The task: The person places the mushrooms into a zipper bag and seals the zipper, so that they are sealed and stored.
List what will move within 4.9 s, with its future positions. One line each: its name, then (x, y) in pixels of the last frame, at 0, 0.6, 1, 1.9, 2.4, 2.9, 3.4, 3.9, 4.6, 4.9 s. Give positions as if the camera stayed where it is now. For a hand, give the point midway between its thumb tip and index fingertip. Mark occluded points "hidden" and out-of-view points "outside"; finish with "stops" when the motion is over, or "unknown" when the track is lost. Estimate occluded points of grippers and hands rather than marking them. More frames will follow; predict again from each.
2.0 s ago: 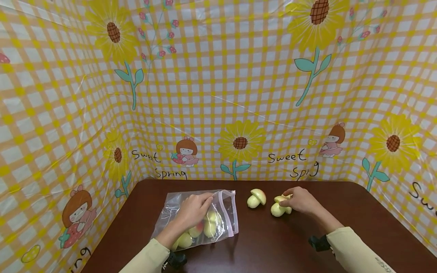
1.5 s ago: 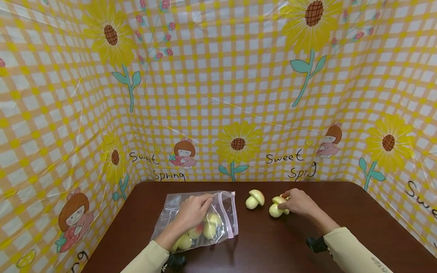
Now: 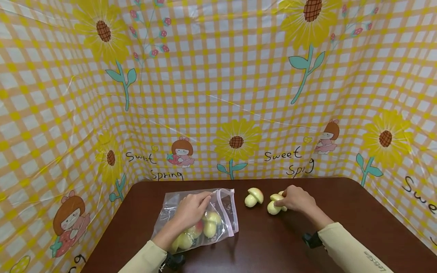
pale yellow toy mushroom: (276, 205) (275, 206) (273, 203) (270, 195) (269, 193) (264, 191) (260, 190) (253, 193) (240, 199) (238, 200)
right hand: (289, 203) (289, 205) (288, 203) (282, 192) (281, 189) (276, 186) (272, 186) (265, 188) (254, 196) (251, 197)

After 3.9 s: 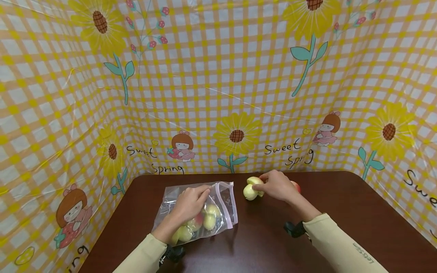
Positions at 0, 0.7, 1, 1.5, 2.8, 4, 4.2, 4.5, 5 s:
pale yellow toy mushroom: (253, 189) (239, 195) (237, 196) (233, 198) (228, 201) (216, 206) (215, 215) stops
right hand: (265, 184) (254, 192) (251, 193) (245, 194) (239, 196) (231, 203) (233, 206) (233, 206) (237, 202)

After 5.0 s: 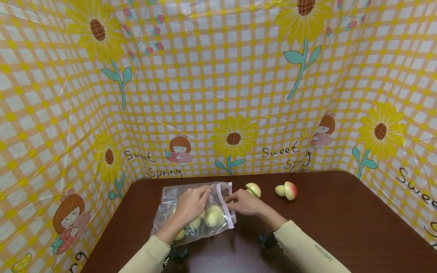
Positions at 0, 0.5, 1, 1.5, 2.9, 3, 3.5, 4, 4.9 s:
right hand: (235, 204) (246, 197) (259, 189) (271, 185) (291, 180) (292, 180) (296, 181) (298, 183) (300, 186)

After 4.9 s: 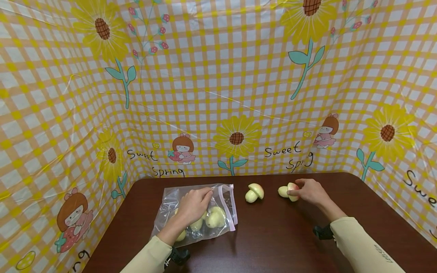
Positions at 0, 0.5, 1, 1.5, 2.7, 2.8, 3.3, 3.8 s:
red-capped toy mushroom: (289, 192) (290, 192) (290, 192) (290, 192) (289, 192) (288, 191) (282, 189) (274, 187)
right hand: (302, 186) (302, 188) (302, 189) (302, 190) (300, 189) (300, 189) (294, 185) (287, 183)

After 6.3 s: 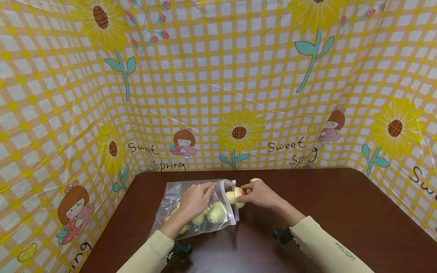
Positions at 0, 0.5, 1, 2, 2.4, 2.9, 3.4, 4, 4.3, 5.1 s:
red-capped toy mushroom: (236, 197) (227, 200) (220, 202) (218, 205) stops
right hand: (248, 196) (242, 199) (237, 199) (236, 197) (246, 192) (259, 183) (265, 181) (266, 179) (267, 179) (267, 184)

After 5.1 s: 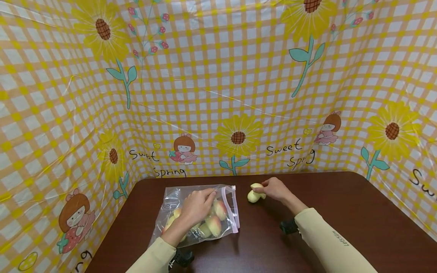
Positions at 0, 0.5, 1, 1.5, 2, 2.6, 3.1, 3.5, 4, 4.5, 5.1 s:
pale yellow toy mushroom: (256, 193) (256, 193) (256, 193) (256, 194) (256, 194) (256, 194) (253, 192) (251, 193) (248, 194) (246, 196) (241, 202)
right hand: (268, 189) (269, 191) (269, 192) (269, 192) (268, 192) (269, 191) (266, 190) (264, 190) (261, 189) (260, 191) (254, 197)

